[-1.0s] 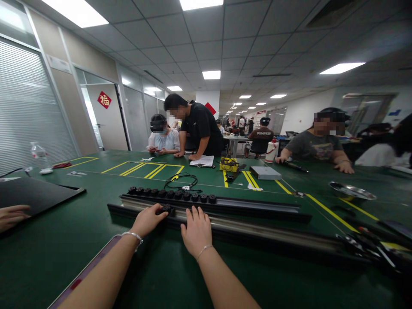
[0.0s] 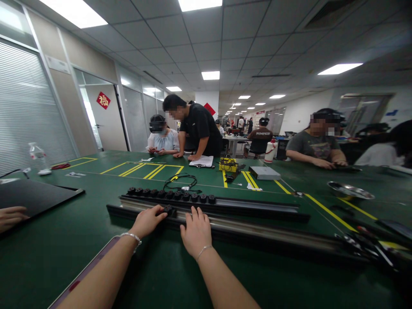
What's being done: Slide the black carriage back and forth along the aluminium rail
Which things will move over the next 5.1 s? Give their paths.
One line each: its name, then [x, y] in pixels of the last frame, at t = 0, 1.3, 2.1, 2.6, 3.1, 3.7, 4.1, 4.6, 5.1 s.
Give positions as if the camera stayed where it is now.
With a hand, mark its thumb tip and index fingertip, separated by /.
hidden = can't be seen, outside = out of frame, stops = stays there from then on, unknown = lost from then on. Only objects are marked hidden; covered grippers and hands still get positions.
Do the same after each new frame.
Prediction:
small black rail carriage: [169, 210] [171, 210] [172, 211] [172, 211] [174, 211] [174, 211] [175, 211] [176, 211] [179, 212]
left hand: [165, 213]/[164, 214] [164, 213]/[166, 214] [165, 213]/[167, 214] [165, 213]/[167, 214] [168, 215]/[169, 213] [168, 215]/[170, 213] [168, 216]/[171, 213] [168, 217]/[171, 213] [171, 219]/[174, 214]

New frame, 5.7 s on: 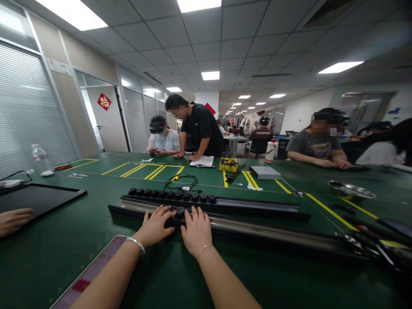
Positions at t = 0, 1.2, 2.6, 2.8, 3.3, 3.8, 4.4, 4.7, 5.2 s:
right hand: [181, 226]/[185, 210] [187, 229]/[188, 213] [205, 238]/[202, 218] stops

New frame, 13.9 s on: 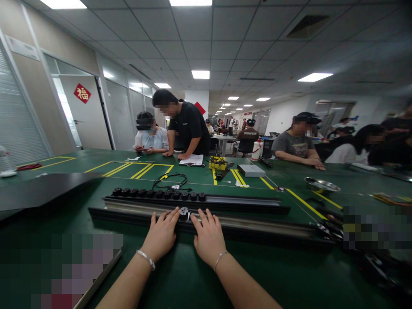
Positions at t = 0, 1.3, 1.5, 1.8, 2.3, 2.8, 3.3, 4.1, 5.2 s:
left hand: [168, 232]/[181, 211] [171, 232]/[183, 212] [171, 231]/[183, 212] [172, 232]/[184, 212] [172, 232]/[185, 212] [175, 233]/[186, 213] [176, 233]/[186, 213] stops
right hand: [195, 235]/[191, 215] [195, 235]/[191, 216] [195, 235]/[191, 216] [195, 235]/[192, 216] [196, 234]/[193, 216] [195, 235]/[193, 216] [195, 234]/[193, 216] [195, 234]/[195, 214] [207, 236]/[204, 216]

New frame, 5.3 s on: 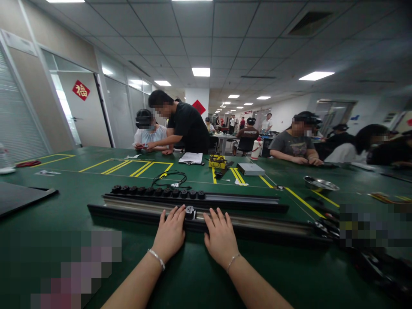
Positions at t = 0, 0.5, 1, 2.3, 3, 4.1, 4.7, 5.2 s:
small black rail carriage: [190, 211] [192, 212] [192, 213] [195, 212] [197, 213] stops
left hand: [178, 230]/[187, 211] [179, 230]/[189, 212] [180, 230]/[190, 212] [181, 229]/[192, 212] [184, 229]/[195, 212] [187, 230]/[197, 213] stops
right hand: [205, 233]/[204, 215] [206, 233]/[204, 216] [209, 230]/[212, 213] [209, 229]/[210, 213] [208, 229]/[209, 214] stops

